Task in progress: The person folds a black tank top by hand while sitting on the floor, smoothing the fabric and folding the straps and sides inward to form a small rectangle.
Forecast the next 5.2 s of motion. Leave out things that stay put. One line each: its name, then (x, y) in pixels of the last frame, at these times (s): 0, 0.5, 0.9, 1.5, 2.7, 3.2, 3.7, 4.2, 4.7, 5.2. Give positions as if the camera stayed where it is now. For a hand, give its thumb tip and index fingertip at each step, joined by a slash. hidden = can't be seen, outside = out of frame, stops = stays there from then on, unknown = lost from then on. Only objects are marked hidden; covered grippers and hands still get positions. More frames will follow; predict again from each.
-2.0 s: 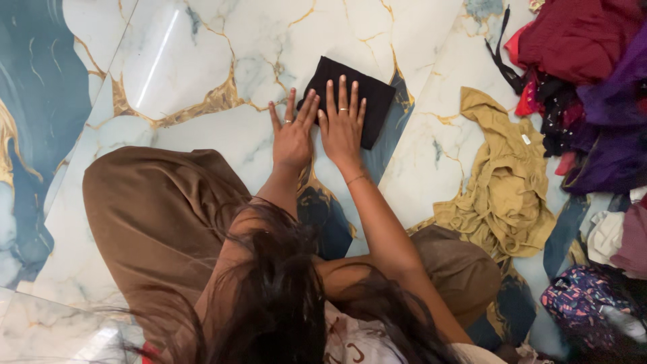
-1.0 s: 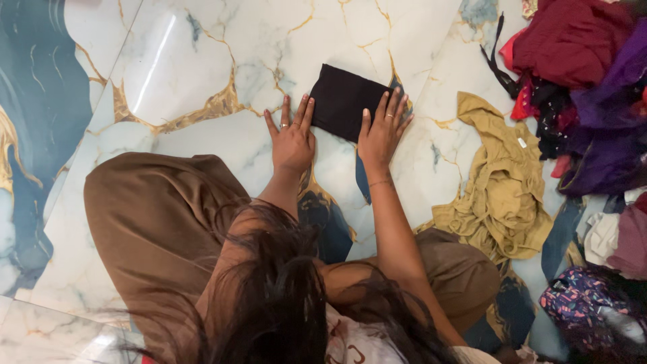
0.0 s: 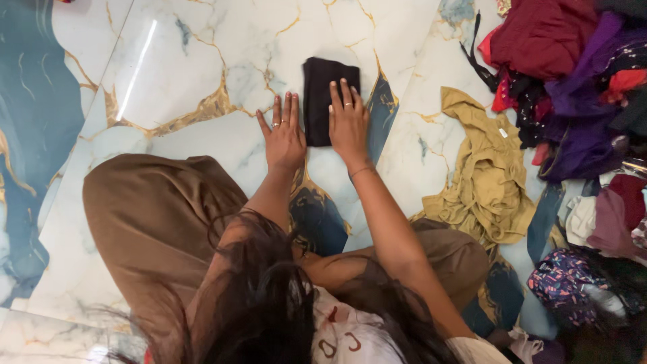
folded black tank top: (332, 102) (334, 112) (335, 118) (339, 126) (339, 124) (339, 108) (337, 102) stops
left hand: (297, 130)/(295, 95) (310, 125)/(302, 98) (314, 132)/(316, 103) (316, 138)/(320, 110) (315, 135)/(321, 107) (333, 114)/(339, 85) (334, 96)/(336, 86) (343, 114)/(338, 82) (342, 114)/(338, 83) (343, 116)/(342, 85)
right hand: (331, 108)/(336, 84) (334, 116)/(343, 108) (321, 131)/(330, 103) (326, 141)/(333, 113) (327, 141)/(333, 113) (337, 118)/(344, 91) (347, 112)/(358, 123) (510, 124)/(502, 119) (356, 181)/(355, 176) (334, 189)/(331, 182)

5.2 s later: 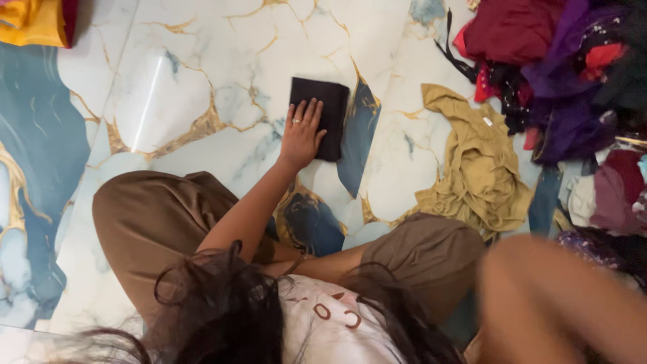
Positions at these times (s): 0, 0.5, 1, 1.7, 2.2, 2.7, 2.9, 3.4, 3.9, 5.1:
folded black tank top: (317, 119) (313, 124) (317, 119) (319, 123) (321, 122) (320, 122) (319, 120) (319, 120) (319, 120) (331, 93)
left hand: (325, 130)/(320, 102) (309, 130)/(302, 106) (305, 123)/(291, 93) (293, 160)/(295, 126) (309, 138)/(311, 106) (322, 132)/(324, 101) (300, 109)/(283, 81) (300, 113)/(284, 85) (313, 116)/(299, 89) (304, 104)/(305, 88)
right hand: (320, 197)/(316, 191) (330, 123)/(327, 106) (326, 120)/(344, 96) (449, 144)/(508, 164) (366, 124)/(385, 99) (324, 127)/(334, 100) (334, 121)/(350, 96) (328, 120)/(341, 95) (325, 117)/(337, 94) (350, 106)/(346, 94)

